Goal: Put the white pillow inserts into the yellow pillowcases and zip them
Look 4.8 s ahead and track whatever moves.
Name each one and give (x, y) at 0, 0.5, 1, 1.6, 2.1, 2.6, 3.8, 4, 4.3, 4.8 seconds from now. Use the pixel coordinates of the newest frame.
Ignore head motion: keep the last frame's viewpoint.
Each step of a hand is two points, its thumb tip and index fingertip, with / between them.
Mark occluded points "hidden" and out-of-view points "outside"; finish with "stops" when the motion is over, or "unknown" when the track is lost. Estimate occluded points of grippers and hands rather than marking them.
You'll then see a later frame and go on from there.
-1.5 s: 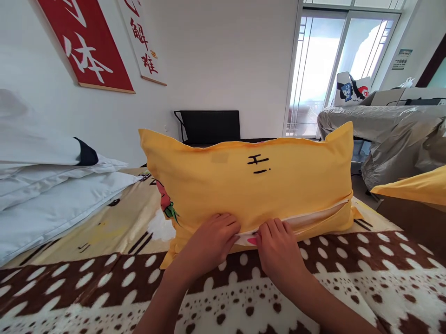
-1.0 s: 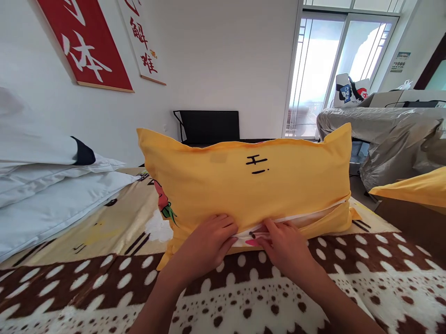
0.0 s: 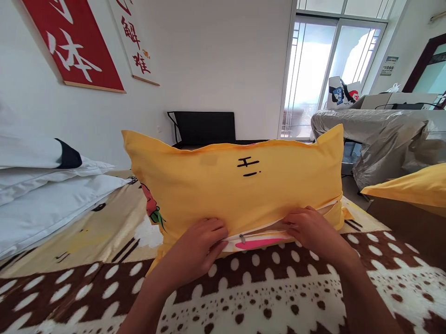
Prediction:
left hand: (225, 239)/(217, 250) (224, 239)/(217, 249) (222, 235)/(222, 241) (236, 232)/(241, 232) (236, 235)/(239, 238) (236, 236)/(237, 243) (243, 233)/(242, 238) (262, 235)/(262, 241) (280, 227)/(284, 233) (276, 222)/(277, 230)
right hand: (290, 226)/(284, 230) (287, 216)/(285, 223) (290, 218)/(280, 219) (294, 226)/(291, 232) (285, 221)/(279, 224) (244, 240)/(246, 249) (290, 237)/(289, 245) (293, 239)/(293, 247) (294, 234)/(297, 247) (299, 223)/(300, 233)

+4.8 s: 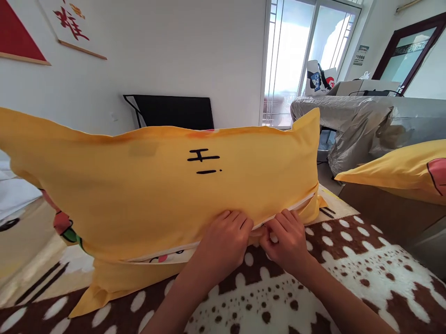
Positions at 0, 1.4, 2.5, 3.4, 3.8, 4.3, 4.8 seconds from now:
left hand: (243, 228)/(244, 238) (266, 217)/(268, 224) (262, 213)/(262, 218) (266, 217)/(266, 223) (266, 217)/(266, 224) (262, 221)/(268, 228) (259, 223)/(267, 228)
right hand: (271, 226)/(271, 238) (283, 219)/(283, 227) (283, 208)/(283, 210) (304, 197)/(307, 204) (309, 194)/(311, 200) (313, 195)/(315, 201) (308, 196)/(308, 204)

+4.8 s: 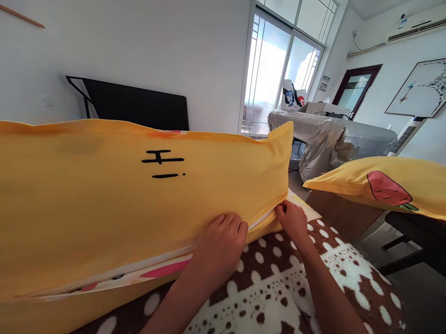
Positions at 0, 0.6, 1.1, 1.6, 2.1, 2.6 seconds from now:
left hand: (229, 238)/(238, 242) (236, 233)/(239, 241) (237, 233)/(239, 241) (236, 233)/(238, 241) (236, 233)/(238, 241) (236, 238)/(242, 244)
right hand: (280, 205)/(280, 213) (282, 204)/(282, 213) (282, 203)/(282, 211) (281, 203)/(284, 211) (282, 205)/(286, 212) (287, 202)/(290, 211)

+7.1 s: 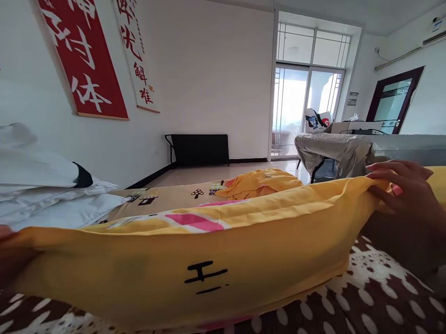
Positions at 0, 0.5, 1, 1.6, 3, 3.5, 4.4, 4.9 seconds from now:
yellow rabbit pillowcase with pillow insert: (202, 260) (202, 198) (217, 259) (238, 259) (233, 246) (230, 238) (237, 249) (239, 246)
right hand: (368, 185)/(367, 177) (391, 112)/(390, 114) (322, 147)/(321, 144) (251, 250)/(238, 227) (315, 203)/(314, 208) (320, 231)/(318, 231) (281, 227)/(276, 212) unknown

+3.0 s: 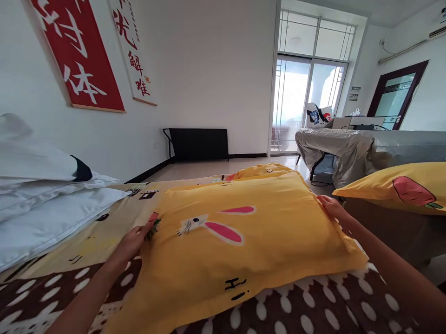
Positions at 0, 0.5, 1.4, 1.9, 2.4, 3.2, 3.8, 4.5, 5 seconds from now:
left hand: (149, 221)/(150, 231) (152, 245)/(154, 259) (203, 234)/(201, 219) (193, 238)/(181, 227) (192, 239)/(182, 227) (192, 216)/(187, 209) (189, 224)/(190, 214) (187, 227)/(190, 225) (186, 221)/(185, 225)
right hand: (318, 198)/(316, 202) (322, 225)/(320, 225) (285, 221)/(279, 206) unknown

